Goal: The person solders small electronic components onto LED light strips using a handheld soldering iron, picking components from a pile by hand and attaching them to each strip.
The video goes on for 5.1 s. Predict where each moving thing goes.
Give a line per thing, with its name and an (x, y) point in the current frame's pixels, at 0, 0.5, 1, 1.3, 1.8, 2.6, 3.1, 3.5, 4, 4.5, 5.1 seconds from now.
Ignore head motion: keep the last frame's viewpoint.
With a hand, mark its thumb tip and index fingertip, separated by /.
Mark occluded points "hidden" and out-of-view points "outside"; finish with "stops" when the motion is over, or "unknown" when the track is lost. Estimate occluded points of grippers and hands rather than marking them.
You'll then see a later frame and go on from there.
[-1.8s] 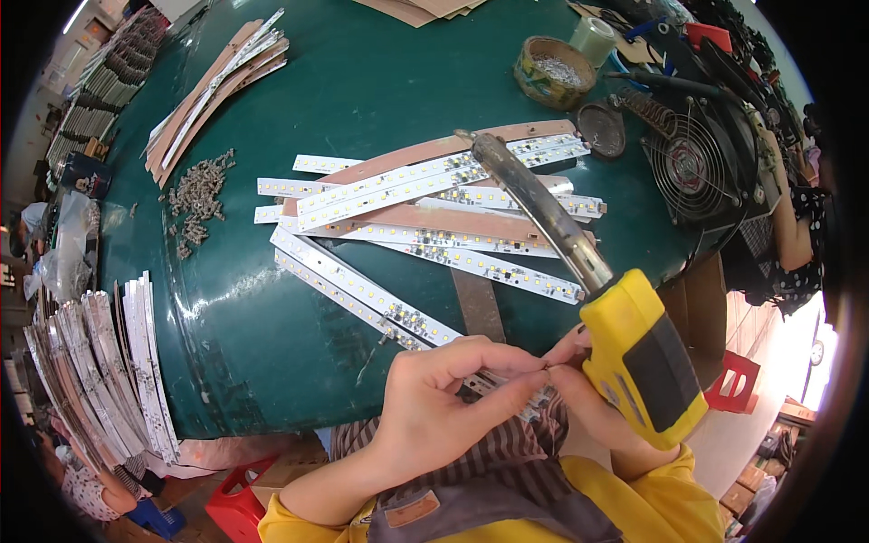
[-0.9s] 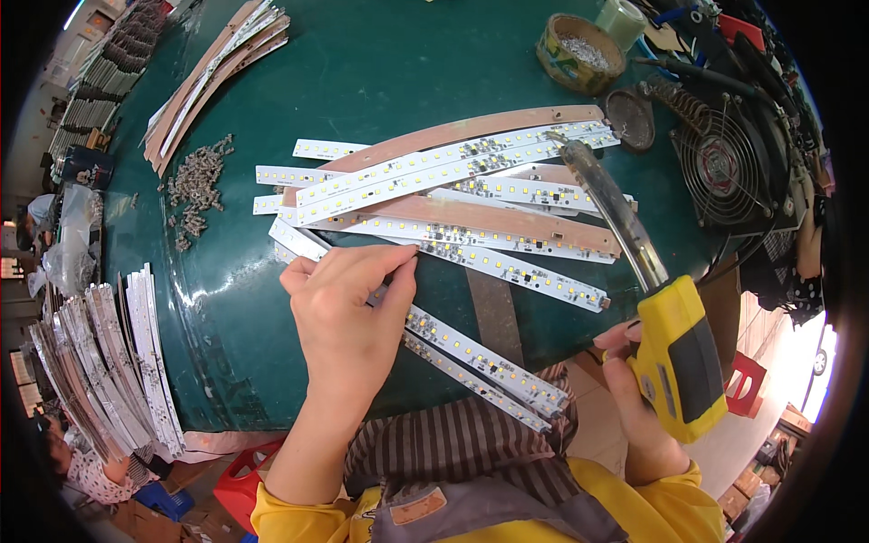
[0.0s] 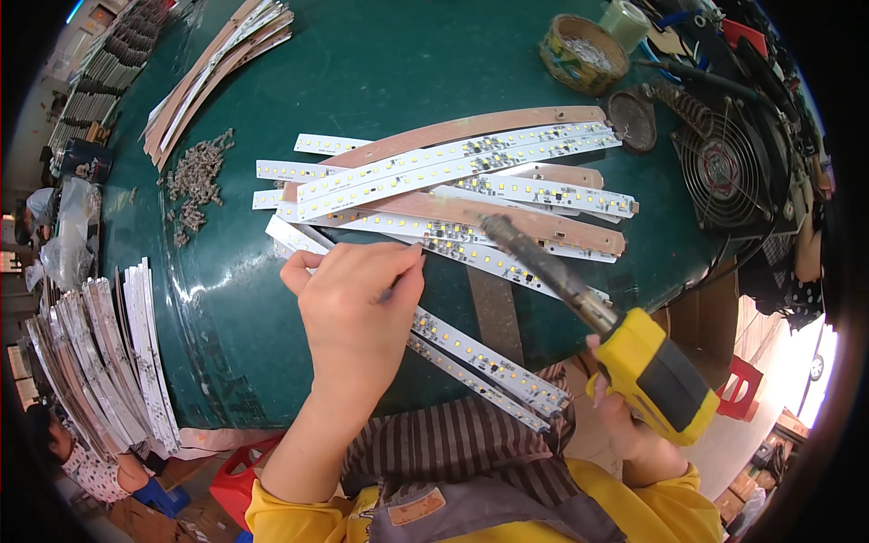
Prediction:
yellow soldering gun: (638, 356) (598, 333) (600, 332) (664, 331) (627, 302) (619, 325) (659, 311) (669, 304) (626, 235) (612, 237) (669, 273)
white LED strip: (455, 248) (455, 248) (455, 248) (455, 248) (455, 248) (409, 266) (428, 280) stops
small electronic component: (422, 247) (424, 251) (426, 252) (427, 250) (417, 257) (402, 274) (402, 274) (402, 274) (402, 274) hidden hidden
small electronic component: hidden hidden hidden hidden hidden (228, 195) (270, 173) (292, 173) (349, 203) (428, 247) (427, 245)
left hand: (413, 268)/(410, 259) (415, 267)/(409, 262) (417, 265)/(410, 263) (416, 266)/(411, 263) (408, 268)/(403, 260) (222, 204)/(214, 200) (270, 181)/(259, 181) (287, 183)/(278, 184) (361, 245)/(355, 233) (437, 260)/(419, 253) (431, 254)/(423, 255)
right hand: (585, 399)/(592, 367) (566, 383)/(570, 354) (575, 383)/(574, 347) (596, 371)/(602, 338) (598, 329)/(630, 302) (579, 353)/(615, 325) (600, 357)/(632, 309) (615, 337)/(641, 298) (612, 276)/(640, 244) (597, 287)/(633, 245) (620, 312)/(654, 273)

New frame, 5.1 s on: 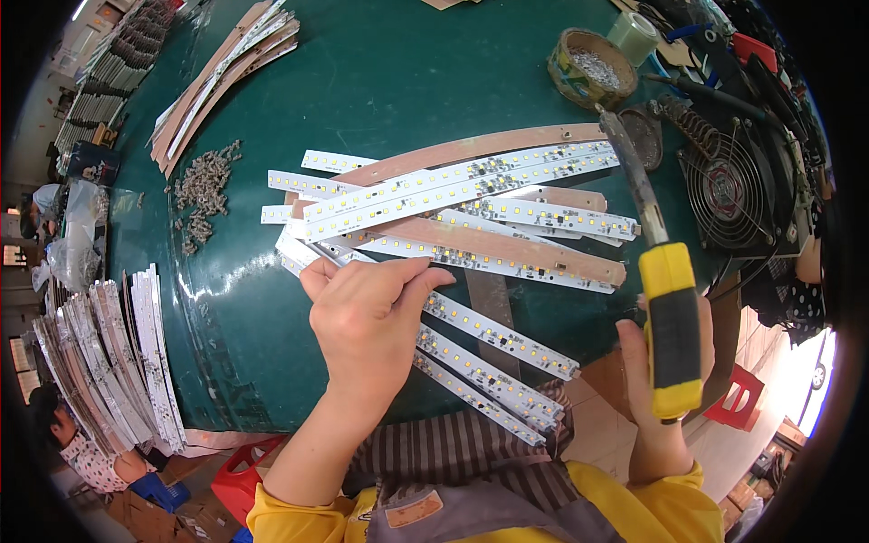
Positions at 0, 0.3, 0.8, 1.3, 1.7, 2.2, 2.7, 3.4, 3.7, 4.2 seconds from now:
yellow soldering gun: (669, 296) (701, 317) (619, 341) (614, 338) (611, 334) (648, 241) (630, 248) (625, 311) (618, 290) (641, 292)
white LED strip: (424, 364) (424, 364) (424, 364) (424, 364) (424, 364) (424, 364) (424, 364) (375, 328) stops
white LED strip: (429, 341) (429, 341) (429, 341) (429, 341) (429, 341) (429, 341) (429, 341) (395, 305) stops
white LED strip: (439, 305) (439, 305) (439, 305) (439, 305) (439, 305) (439, 305) (439, 305) (414, 298) (409, 298) (414, 293)
white LED strip: (452, 255) (452, 255) (452, 255) (452, 255) (452, 255) (452, 255) (446, 264) (439, 295) (437, 296) (445, 296)
LED strip with brown back: (464, 239) (464, 239) (464, 239) (464, 239) (464, 239) (464, 239) (457, 248) (455, 279) (444, 268) (459, 284)
left hand: (435, 272)/(428, 273) (434, 274)/(429, 277) (429, 280)/(423, 273) (431, 279)/(424, 277) (429, 279)/(425, 275) (432, 281)/(423, 272) (405, 311)/(400, 290) (469, 405)/(494, 331) (478, 408)/(499, 332) (465, 396)/(500, 334)
right hand: (619, 332)/(654, 296) (639, 356)/(663, 307) (587, 389)/(590, 358) (583, 384)/(585, 352) (587, 380)/(588, 348) (608, 310)/(644, 261) (598, 310)/(640, 262) (579, 368)/(621, 326) (608, 328)/(634, 297) (591, 341)/(630, 307)

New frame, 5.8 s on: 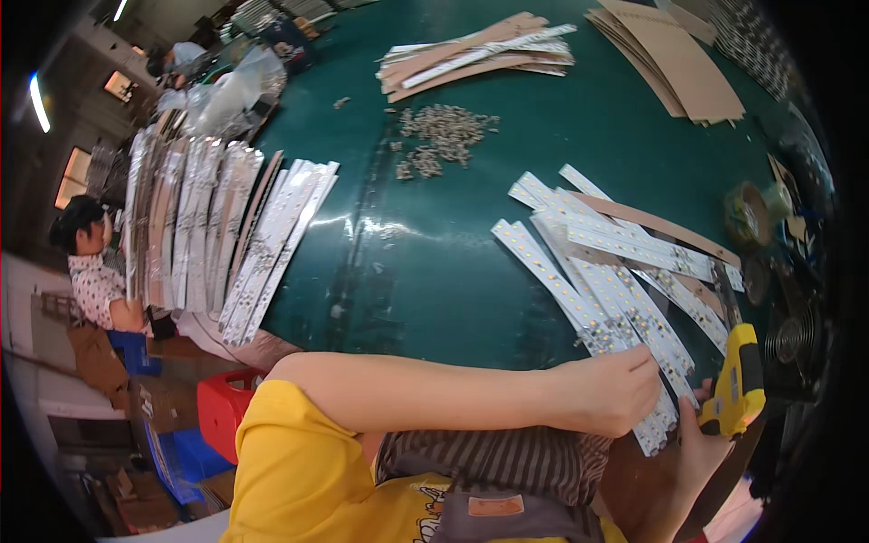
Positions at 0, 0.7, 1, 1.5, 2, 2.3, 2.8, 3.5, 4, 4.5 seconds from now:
yellow soldering gun: (740, 360) (735, 348) (728, 353) (727, 351) (733, 343) (733, 341) (732, 344) (719, 364) (731, 384) (734, 391)
white LED strip: (570, 305) (488, 316) (524, 309) (494, 339) (361, 296) hidden hidden hidden hidden hidden
white LED strip: (597, 305) (500, 304) (533, 300) (503, 338) hidden hidden hidden hidden hidden hidden
white LED strip: (618, 310) (523, 302) hidden hidden hidden hidden hidden hidden hidden hidden
LED strip with brown back: (644, 315) (571, 314) (567, 315) (527, 332) (389, 299) (262, 246) (283, 232) (267, 234) stops
left hand: (617, 407)/(644, 376) (525, 410)/(559, 394) (532, 402)/(568, 389) (480, 436)/(519, 427) (358, 383)/(390, 373) (248, 303)/(271, 293) (289, 273)/(283, 223) (413, 191)/(415, 175) (434, 190)/(435, 186) (438, 180)/(437, 175)
right hand: (683, 403)/(719, 379) (682, 391)/(715, 368) (675, 396)/(710, 372) (677, 392)/(719, 369) (695, 384)/(721, 366) (699, 381)/(724, 364) (690, 387)/(728, 366) (675, 400)/(712, 381) (681, 412)/(718, 396) (683, 419)/(724, 400)

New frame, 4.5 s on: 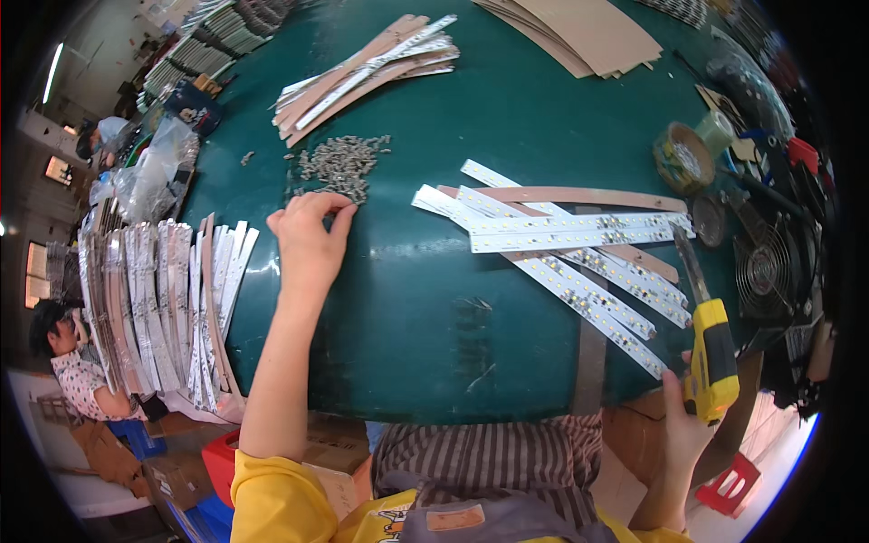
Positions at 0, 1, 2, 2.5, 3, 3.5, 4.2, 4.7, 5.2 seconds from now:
yellow soldering gun: (711, 337) (674, 380) (717, 403) (656, 413) (673, 419) (696, 374) (676, 390) (632, 319) (670, 363)
white LED strip: (570, 295) (563, 310) (557, 308) (557, 308) (557, 308) (563, 313) (538, 321) (551, 334) (551, 334)
white LED strip: (577, 281) (577, 281) (577, 281) (577, 281) (577, 281) (577, 281) (577, 281) (542, 264) (562, 295)
small electronic component: (354, 204) (535, 306) (535, 312) (539, 313) (542, 313) (516, 323) (516, 323) (516, 323) hidden
small electronic component: hidden (350, 240) (350, 240) (350, 240) (350, 240) (350, 240) (348, 239) (477, 264) (556, 291)
left hand: (347, 212)/(344, 207) (526, 321)/(531, 306) (524, 323)/(533, 314) (526, 324)/(529, 315) (530, 323)/(532, 317) (515, 324)/(517, 309) (341, 248)/(337, 233) (462, 271)/(467, 250) (536, 301)/(538, 288)
right hand: (663, 378)/(702, 349) (628, 404)/(663, 378) (650, 430)/(666, 405) (617, 453)/(620, 430) (627, 456)/(633, 427) (632, 404)/(671, 379) (608, 430)/(656, 384) (628, 350)/(658, 311) (642, 384)/(674, 355)

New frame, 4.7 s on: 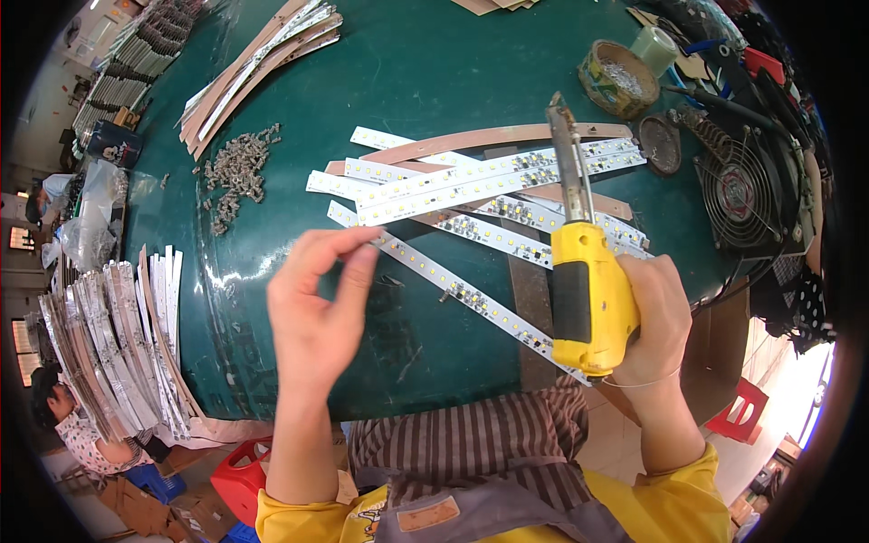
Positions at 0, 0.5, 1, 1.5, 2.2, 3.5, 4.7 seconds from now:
yellow soldering gun: (584, 271) (641, 315) (638, 324) (640, 327) (636, 334) (649, 346) (672, 334)
white LED strip: (459, 225) (491, 256) (493, 260) (496, 261) (493, 261) (477, 247) (499, 264)
small electronic component: (379, 240) (480, 254) (477, 260) (480, 260) (478, 258) (477, 264) hidden
left hand: (367, 251)/(367, 227) (462, 268)/(460, 254) (464, 275)/(461, 263) (472, 272)/(466, 266) (464, 276)/(469, 258) (465, 274)/(462, 274) (416, 266)/(410, 259)
right hand: (585, 308)/(613, 259) (611, 343)/(644, 306) (607, 350)/(643, 311) (607, 351)/(643, 315) (609, 351)/(641, 318) (616, 402)/(613, 363) (612, 376)/(628, 333)

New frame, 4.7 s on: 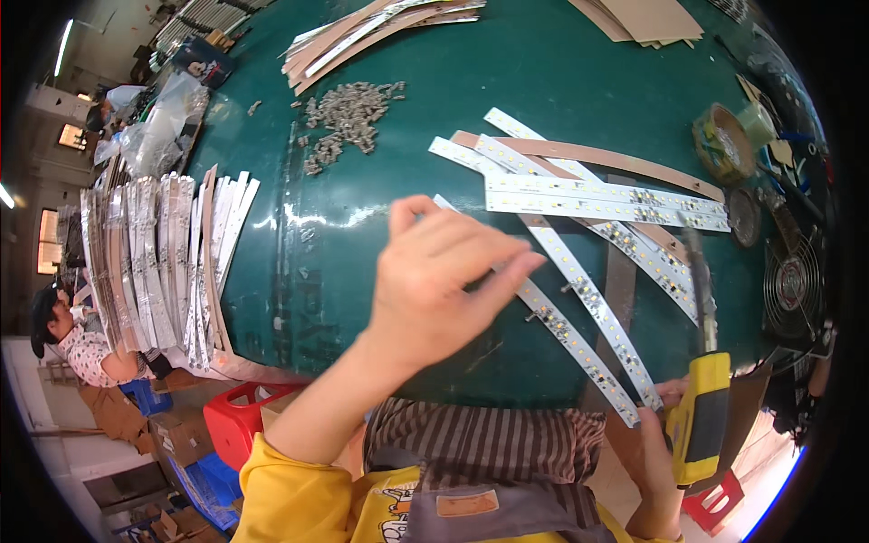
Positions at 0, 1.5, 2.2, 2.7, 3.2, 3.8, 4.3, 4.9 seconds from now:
yellow soldering gun: (703, 394) (713, 377) (704, 241) (673, 241) (684, 244) (670, 250) (774, 308) (770, 347)
white LED strip: (581, 282) (555, 312) stops
white LED strip: (618, 238) (568, 282) (572, 281) (578, 276) (565, 274) stops
white LED strip: (642, 244) (642, 244) (596, 230) (630, 243) (608, 224) (604, 270) stops
LED strip with brown back: (645, 231) (645, 231) (645, 231) (606, 211) (620, 200) (589, 198) (585, 206) (585, 206)
pair of white LED strips: (618, 202) (618, 202) (618, 202) (618, 202) (618, 202) (618, 202) (636, 181) (622, 163)
left hand: (519, 263)/(519, 254) (494, 284)/(526, 276) (547, 230)/(576, 216) (550, 287)/(576, 274) (562, 228)/(595, 215) (574, 277)/(595, 267) (575, 162)/(608, 157) (565, 147)/(598, 136)
right hand: (641, 418)/(668, 381) (651, 389)/(710, 354) (677, 294)/(721, 253) (673, 292)/(701, 243) (674, 293)/(705, 242) (671, 291)/(701, 244) (724, 317)/(758, 299) (722, 348)/(748, 341)

